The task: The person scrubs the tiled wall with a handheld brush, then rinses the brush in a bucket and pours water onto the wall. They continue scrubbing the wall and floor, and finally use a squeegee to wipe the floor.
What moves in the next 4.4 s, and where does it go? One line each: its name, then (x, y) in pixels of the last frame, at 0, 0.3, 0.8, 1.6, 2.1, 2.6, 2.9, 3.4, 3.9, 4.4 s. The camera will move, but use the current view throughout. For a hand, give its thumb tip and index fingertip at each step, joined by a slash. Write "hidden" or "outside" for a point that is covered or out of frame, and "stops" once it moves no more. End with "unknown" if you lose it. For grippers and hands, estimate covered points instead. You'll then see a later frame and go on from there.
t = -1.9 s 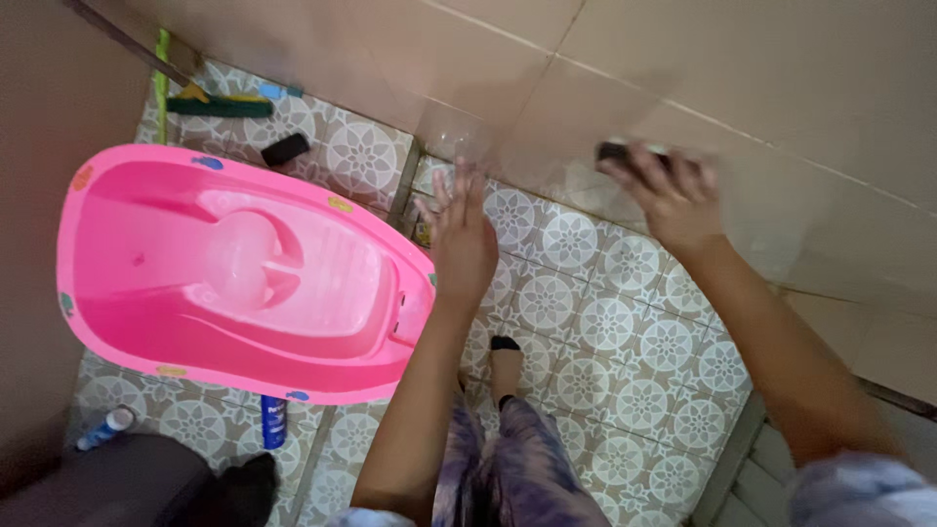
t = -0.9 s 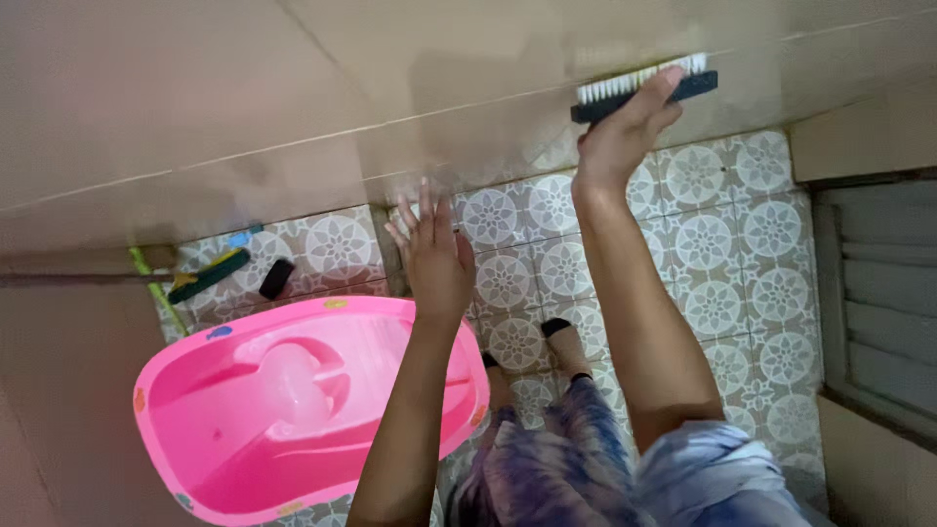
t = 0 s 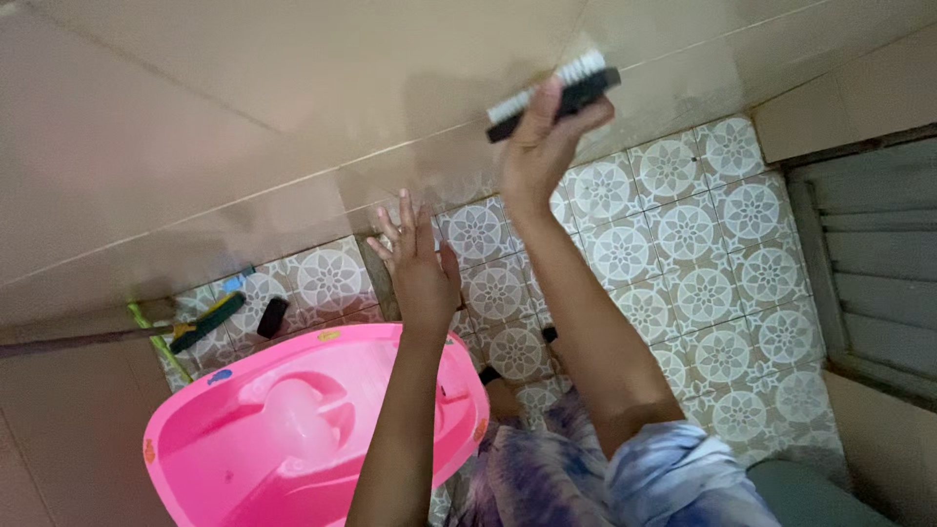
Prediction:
black scrub brush with white and yellow bristles: (552, 98) (624, 119) (701, 90) (697, 107) (801, 65) (828, 63) (935, 13) (668, 119) (677, 246) (688, 494)
left hand: (443, 248)/(425, 207) (482, 236)/(468, 196) (544, 204)/(541, 161) (614, 173)/(617, 131) (643, 161)/(648, 123) (674, 148)/(687, 110) (687, 128)/(701, 93) (660, 158)/(668, 124) (599, 293)/(588, 260) outside
right hand: (551, 92)/(575, 89) (649, 95)/(615, 114) (732, 62)/(708, 78) (726, 87)/(690, 111) (839, 38)/(791, 61) (865, 38)/(816, 58) outside (691, 102)/(666, 110) (702, 230)/(678, 228) (700, 486)/(670, 476)

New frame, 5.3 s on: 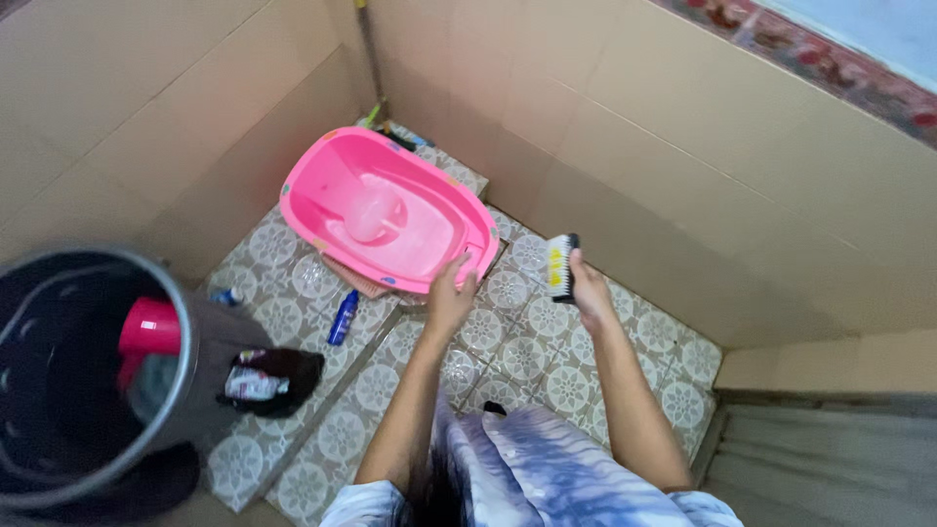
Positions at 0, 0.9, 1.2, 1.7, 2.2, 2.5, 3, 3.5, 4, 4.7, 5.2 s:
black scrub brush with white and yellow bristles: (562, 269) (225, 386) (83, 465) (99, 436) (103, 436) (106, 433) (93, 436) (153, 348) (281, 253) (372, 217) (401, 153)
pink-red plastic water dipper: (149, 331) (149, 331) (149, 331) (149, 331) (149, 331) (147, 329) (62, 359) outside (182, 166) (412, 142) outside
left hand: (474, 274)/(468, 254) (211, 387)/(224, 385) (71, 465)/(90, 467) (102, 430)/(98, 451) (106, 429)/(105, 450) (107, 427)/(105, 451) (102, 428)/(93, 454) (152, 345)/(171, 353) (269, 232)/(260, 226) (368, 196)/(371, 204) (385, 122)/(402, 135)
right hand: (578, 253)/(557, 262) (253, 350)/(265, 347) (179, 358)/(177, 362) (145, 359)/(148, 372) (172, 321)/(151, 350) (156, 340)/(147, 346) (136, 355)/(155, 357) (136, 304)/(149, 298) (264, 220)/(271, 218) (435, 155)/(426, 163) outside

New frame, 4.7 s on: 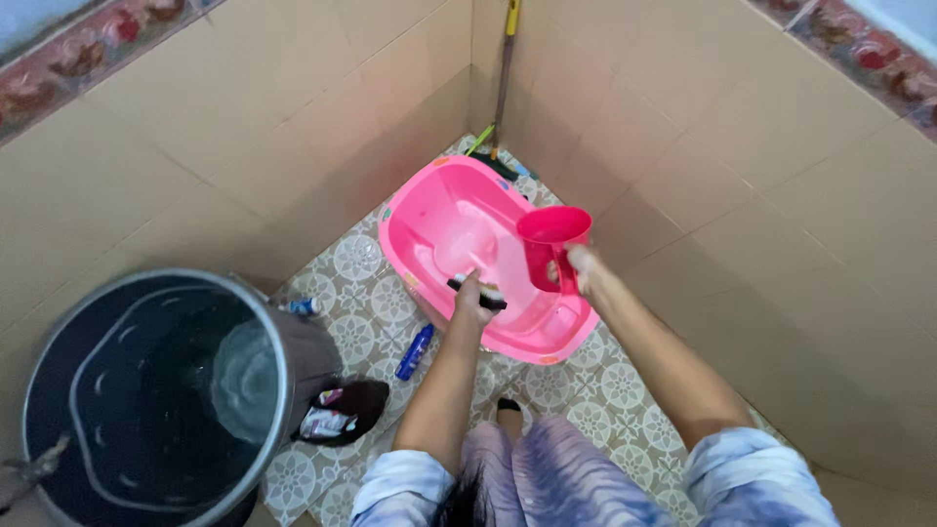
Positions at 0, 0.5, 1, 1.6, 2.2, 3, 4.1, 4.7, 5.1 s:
black scrub brush with white and yellow bristles: (477, 294) (526, 237) (567, 280) (632, 310) (659, 310) (691, 308) (343, 412) outside outside
pink-red plastic water dipper: (553, 246) (729, 63) (755, 289) (803, 281) (857, 371) outside (333, 338) (217, 404) (216, 439)
left hand: (477, 269)/(480, 280) (517, 202)/(530, 216) (553, 250)/(573, 257) (622, 275)/(640, 286) (653, 275)/(671, 289) (686, 274)/(698, 286) (305, 401)/(336, 387) outside outside
right hand: (561, 242)/(550, 250) (722, 36)/(708, 39) (771, 293)/(747, 287) (789, 268)/(778, 268) (879, 363)/(863, 359) outside (386, 338)/(389, 343) (276, 413)/(279, 403) (263, 434)/(275, 430)

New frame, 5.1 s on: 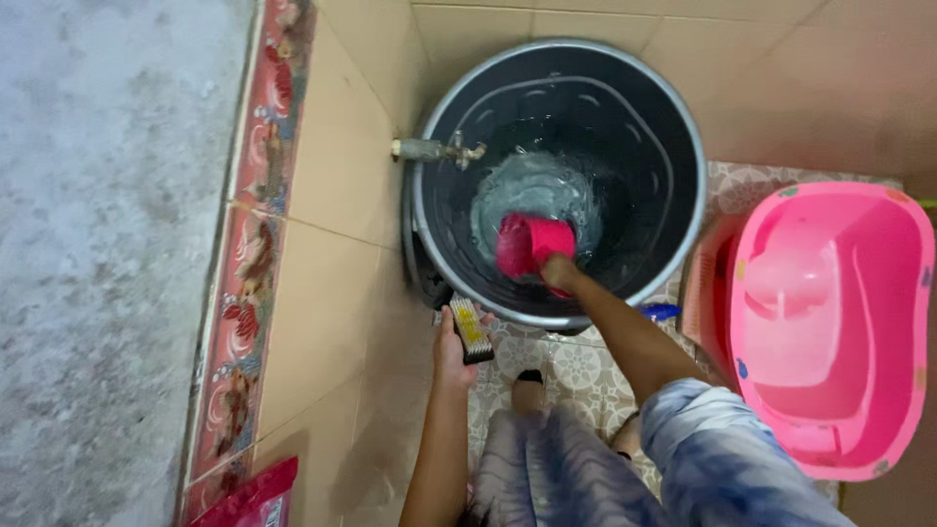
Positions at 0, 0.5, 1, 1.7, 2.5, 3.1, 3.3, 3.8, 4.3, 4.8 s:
black scrub brush with white and yellow bristles: (470, 329) (552, 309) (804, 473) outside outside outside outside outside outside outside
pink-red plastic water dipper: (533, 244) (669, 214) outside outside outside outside outside outside outside outside
left hand: (443, 308)/(469, 302) (534, 279)/(561, 282) (816, 435)/(836, 457) outside outside outside outside outside outside outside
right hand: (532, 265)/(537, 269) (684, 273)/(651, 285) outside outside outside outside outside outside outside outside

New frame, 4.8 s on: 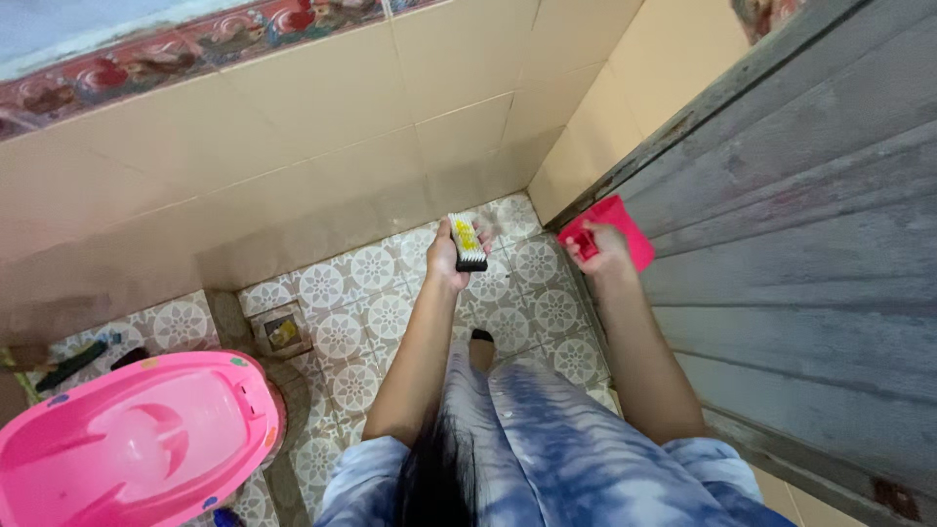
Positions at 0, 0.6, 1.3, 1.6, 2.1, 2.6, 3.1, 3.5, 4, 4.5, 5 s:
black scrub brush with white and yellow bristles: (467, 243) (398, 294) outside outside outside outside outside outside outside outside outside
pink-red plastic water dipper: (609, 236) (570, 107) outside outside outside outside stops
left hand: (442, 218)/(470, 219) (366, 276)/(395, 267) outside outside outside outside outside outside outside outside outside
right hand: (582, 219)/(581, 223) (496, 186)/(529, 158) outside outside outside outside outside outside outside outside outside

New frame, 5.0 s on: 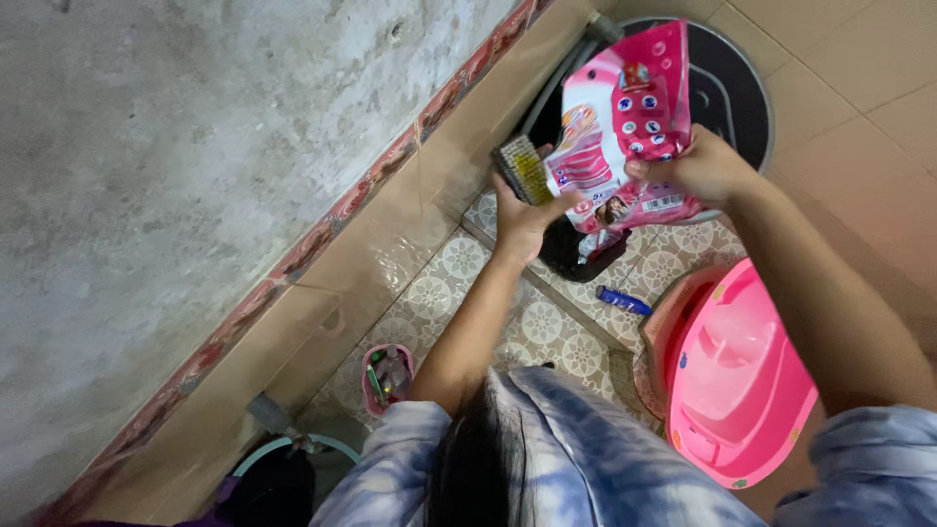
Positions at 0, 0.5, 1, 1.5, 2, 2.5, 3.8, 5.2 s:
black scrub brush with white and yellow bristles: (524, 171) (534, 182) (528, 186) (533, 200) (534, 207) (528, 203) (518, 191) (540, 203)
pink and white detergent pouch: (622, 132) (610, 170) (599, 184) (598, 185) (591, 184) (588, 184) (581, 201) (589, 202)
left hand: (574, 196)/(521, 148) (572, 206)/(539, 165) (572, 211)/(542, 171) (575, 213)/(566, 188) (565, 202)/(563, 192) (541, 189)/(543, 187) (538, 180)/(543, 181) (569, 196)/(561, 188)
right hand: (628, 171)/(630, 156) (579, 222)/(581, 190) (585, 222)/(583, 205) (597, 204)/(583, 197) (591, 207)/(580, 195) (578, 201)/(576, 197) (573, 213)/(569, 201) (577, 191)/(578, 187)

